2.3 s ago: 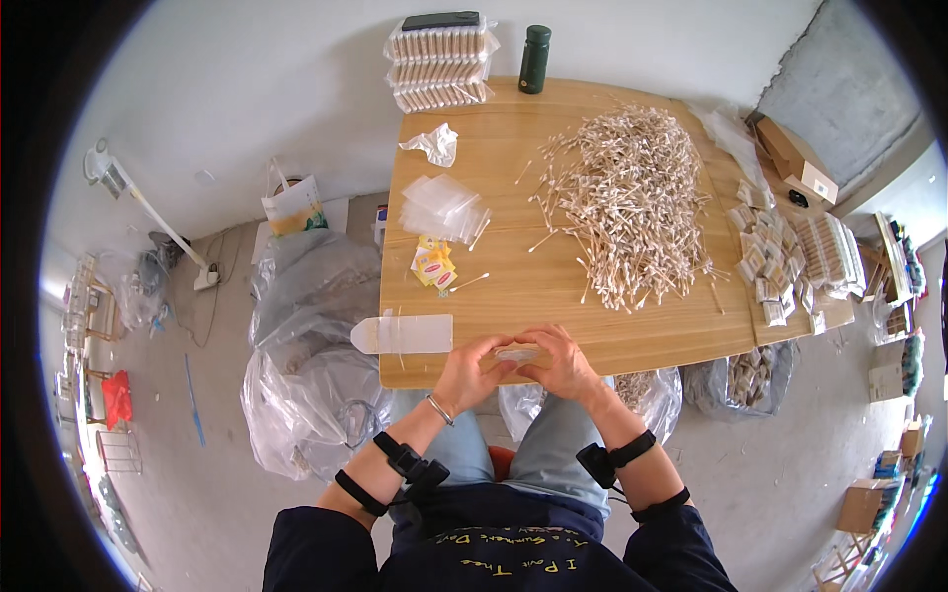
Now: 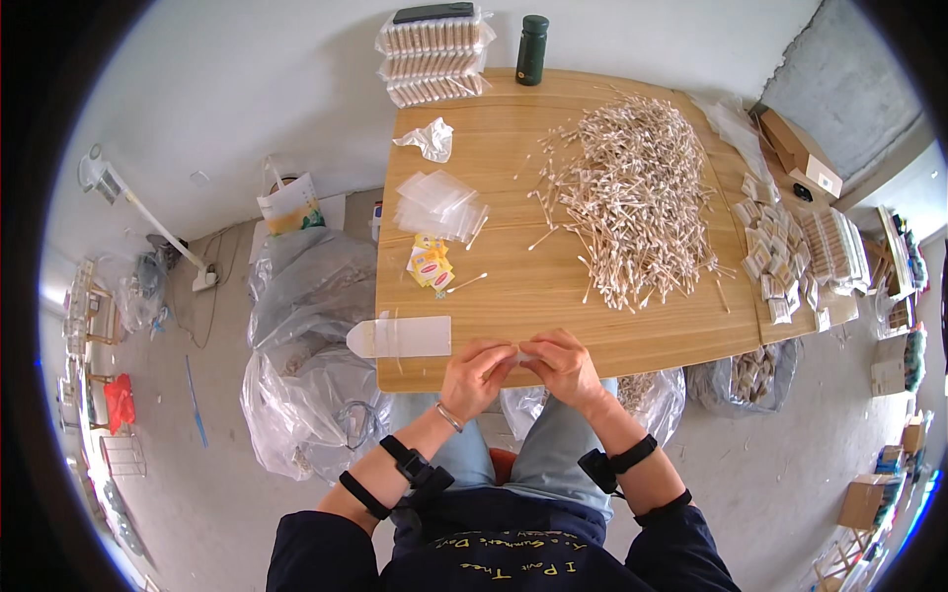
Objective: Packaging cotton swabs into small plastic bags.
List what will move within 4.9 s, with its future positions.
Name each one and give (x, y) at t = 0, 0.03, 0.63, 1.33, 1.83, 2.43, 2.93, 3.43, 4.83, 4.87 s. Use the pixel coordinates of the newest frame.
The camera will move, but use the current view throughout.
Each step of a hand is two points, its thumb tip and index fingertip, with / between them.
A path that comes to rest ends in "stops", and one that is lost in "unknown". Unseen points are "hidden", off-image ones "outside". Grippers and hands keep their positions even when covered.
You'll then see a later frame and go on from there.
small plastic bag filled with cotton swabs: (518, 358) (519, 358) (515, 362) (516, 354) (514, 352) (534, 377) (538, 396) (542, 380) hidden hidden
left hand: (511, 361)/(510, 350) (511, 361)/(510, 351) (511, 359)/(507, 355) (507, 353)/(512, 348) (498, 354)/(509, 347) (527, 386)/(535, 355) (560, 417)/(561, 394) (513, 398)/(510, 358) (494, 339)/(489, 337) (493, 339)/(488, 336)
right hand: (527, 365)/(525, 347) (527, 365)/(525, 347) (522, 359)/(525, 352) (521, 359)/(524, 353) (535, 358)/(525, 345) (541, 346)/(536, 354) (529, 365)/(520, 373) (563, 362)/(561, 370) (483, 246)/(486, 231) (486, 247)/(489, 233)

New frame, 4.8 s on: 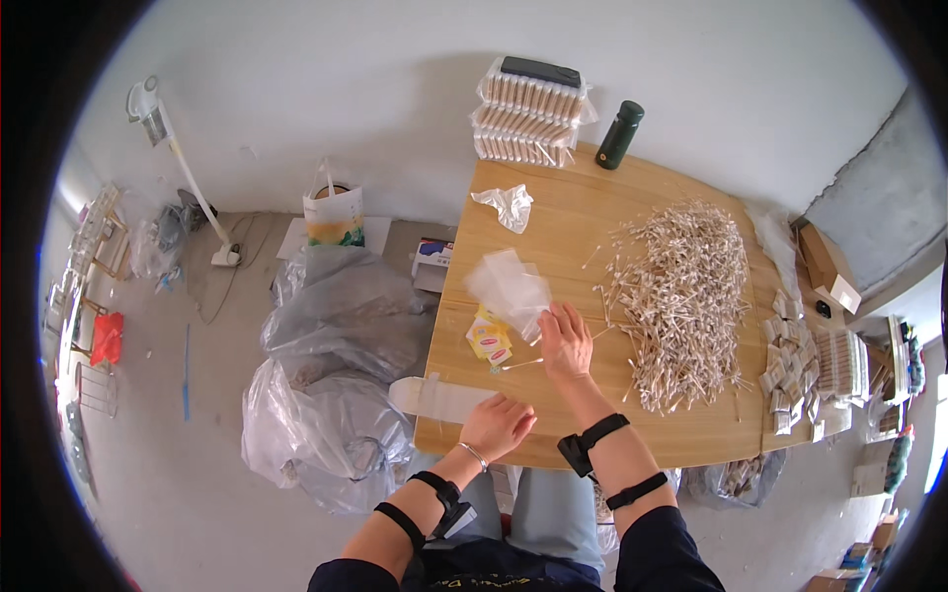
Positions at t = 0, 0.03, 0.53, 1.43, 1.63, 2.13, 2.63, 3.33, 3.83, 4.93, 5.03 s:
empty small clear plastic bag: (517, 296) (519, 297) (482, 371) (409, 382) (398, 383) (375, 377) (372, 377) (382, 384) (390, 391) stops
left hand: (532, 418)/(528, 415) (532, 417)/(528, 414) (474, 373)/(489, 374) (404, 380)/(403, 378) (406, 387)/(398, 381) (368, 380)/(376, 378) (385, 387)/(392, 388) (384, 392)/(392, 394) (404, 398)/(409, 400) (418, 403)/(412, 410) (400, 407)/(382, 407)
right hand: (538, 325)/(544, 312) (542, 328)/(549, 316) (513, 385)/(513, 376) (420, 387)/(430, 387) (425, 375)/(430, 374) (396, 370)/(397, 369) (411, 378)/(409, 377) (418, 364)/(416, 357) (414, 367)/(409, 356) (430, 372)/(418, 361) (446, 375)/(435, 364)

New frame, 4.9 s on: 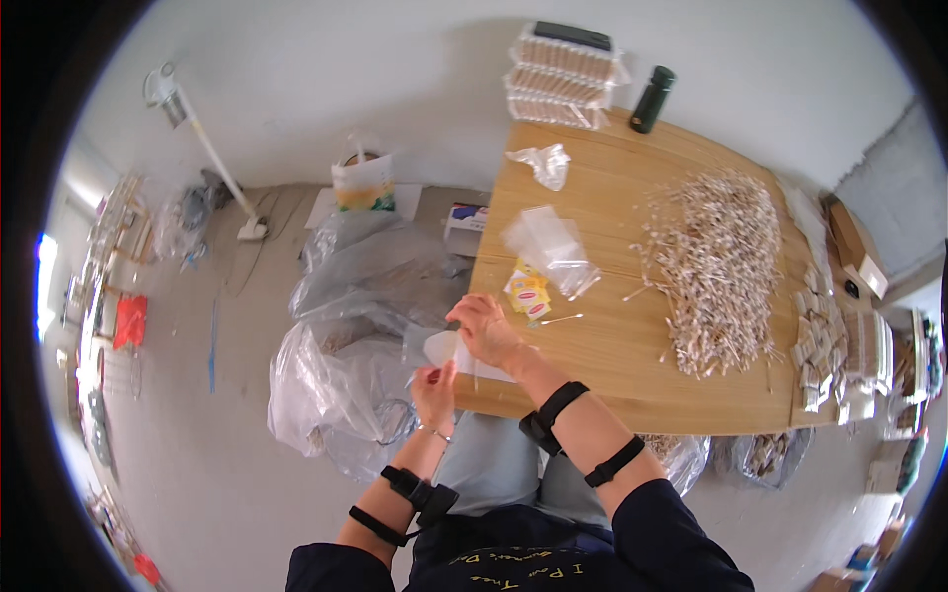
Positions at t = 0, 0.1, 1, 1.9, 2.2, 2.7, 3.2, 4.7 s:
small bunch of cotton swabs: hidden hidden hidden hidden (601, 306) (605, 346) (604, 357) (584, 361)
left hand: (450, 363)/(443, 371) (431, 368)/(412, 367) (562, 360)/(574, 353) (572, 367)/(587, 362) (572, 368)/(586, 364) (579, 366)/(590, 363) (577, 361)/(586, 332) (583, 375)/(587, 346)
right hand: (463, 329)/(451, 318) (480, 332)/(469, 321) (611, 341)/(628, 322) (658, 321)/(666, 295) (593, 305)/(611, 284) (605, 352)/(597, 337) (621, 375)/(628, 354) (597, 335)/(594, 325)

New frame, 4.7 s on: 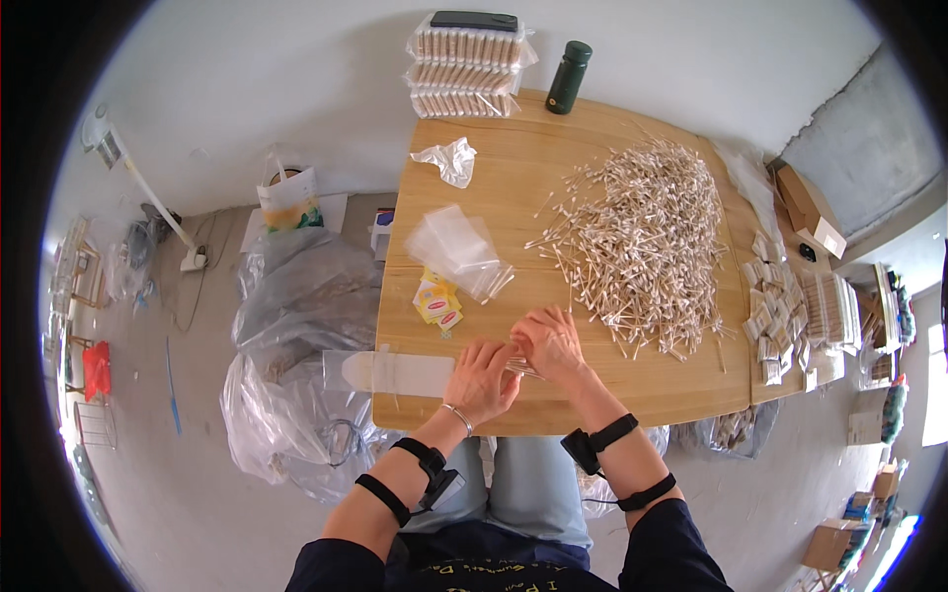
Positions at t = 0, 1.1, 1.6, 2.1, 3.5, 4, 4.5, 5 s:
small bunch of cotton swabs: (514, 363) (524, 367) (519, 363) (518, 365) (506, 369) (494, 369) stops
left hand: (514, 377)/(514, 347) (524, 384)/(522, 351) (524, 381)/(516, 334) (524, 385)/(516, 341) (535, 410)/(518, 351) (465, 359)/(456, 327) (464, 364)/(465, 330) (449, 359)/(457, 324)
right hand: (525, 333)/(522, 322) (554, 277)/(556, 263) (541, 356)/(531, 335) (548, 341)/(541, 326) (548, 366)/(567, 335) (477, 395)/(501, 342) (519, 359)/(523, 327) (510, 360)/(510, 332)

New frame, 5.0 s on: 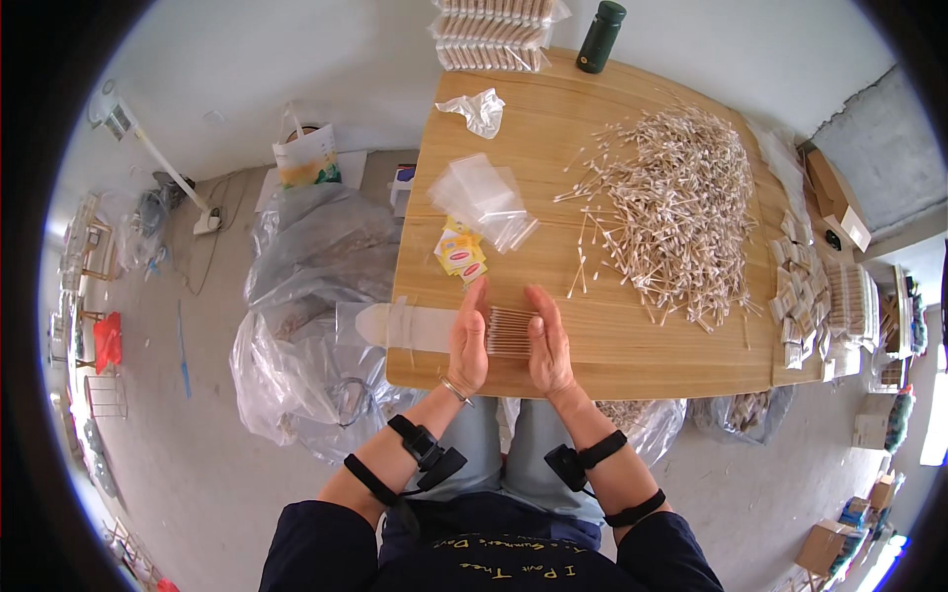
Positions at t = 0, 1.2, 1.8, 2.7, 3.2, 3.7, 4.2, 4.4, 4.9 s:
left hand: (469, 314)/(478, 278) (488, 327)/(468, 282) (501, 331)/(483, 284) (502, 331)/(484, 285) (504, 329)/(495, 290) (479, 320)/(476, 288) (486, 322)/(477, 288) (484, 320)/(478, 288) (503, 325)/(504, 309)
right hand: (533, 318)/(534, 289) (532, 330)/(532, 318) (529, 327)/(529, 320) (535, 318)/(531, 311) (557, 310)/(554, 303) (640, 404)/(640, 397) (551, 332)/(551, 326) (548, 330)/(551, 324) (552, 337)/(557, 333)

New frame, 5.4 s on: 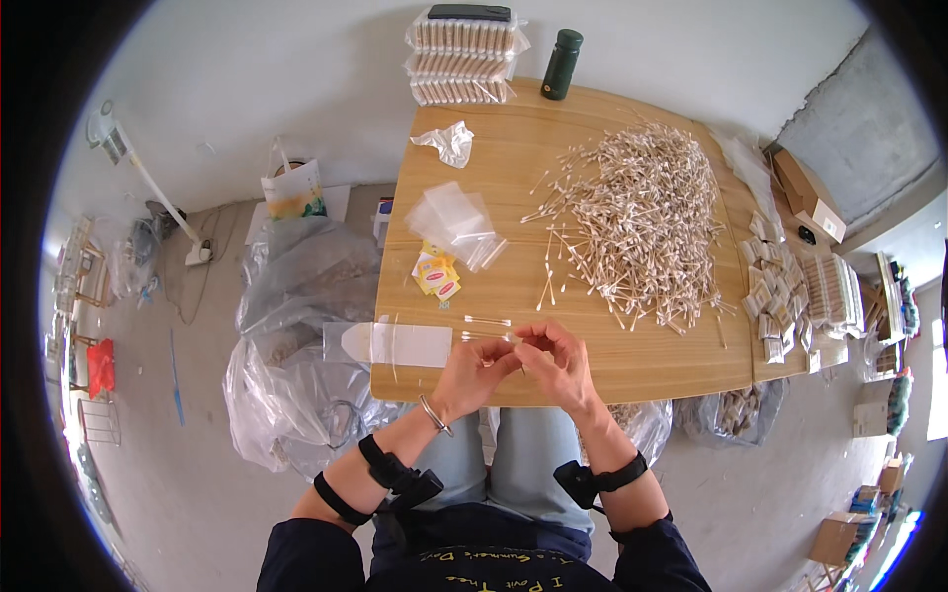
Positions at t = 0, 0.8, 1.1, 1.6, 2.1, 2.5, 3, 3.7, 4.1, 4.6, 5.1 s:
left hand: (520, 356)/(521, 357) (464, 322)/(465, 314) (488, 330)/(488, 326) (485, 334)/(486, 332) (474, 342)/(484, 334) (501, 362)/(499, 324) (504, 358)/(487, 315) (441, 326)/(452, 301) (481, 338)/(467, 301) (502, 379)/(486, 316) (446, 319)/(451, 294)
right hand: (517, 348)/(518, 338) (512, 337)/(497, 333) (546, 356)/(530, 347) (569, 400)/(568, 390) (554, 374)/(555, 368) (577, 378)/(586, 378) (538, 356)/(552, 326) (463, 377)/(491, 322) (523, 368)/(545, 319) (537, 412)/(547, 365) (471, 390)/(490, 330)

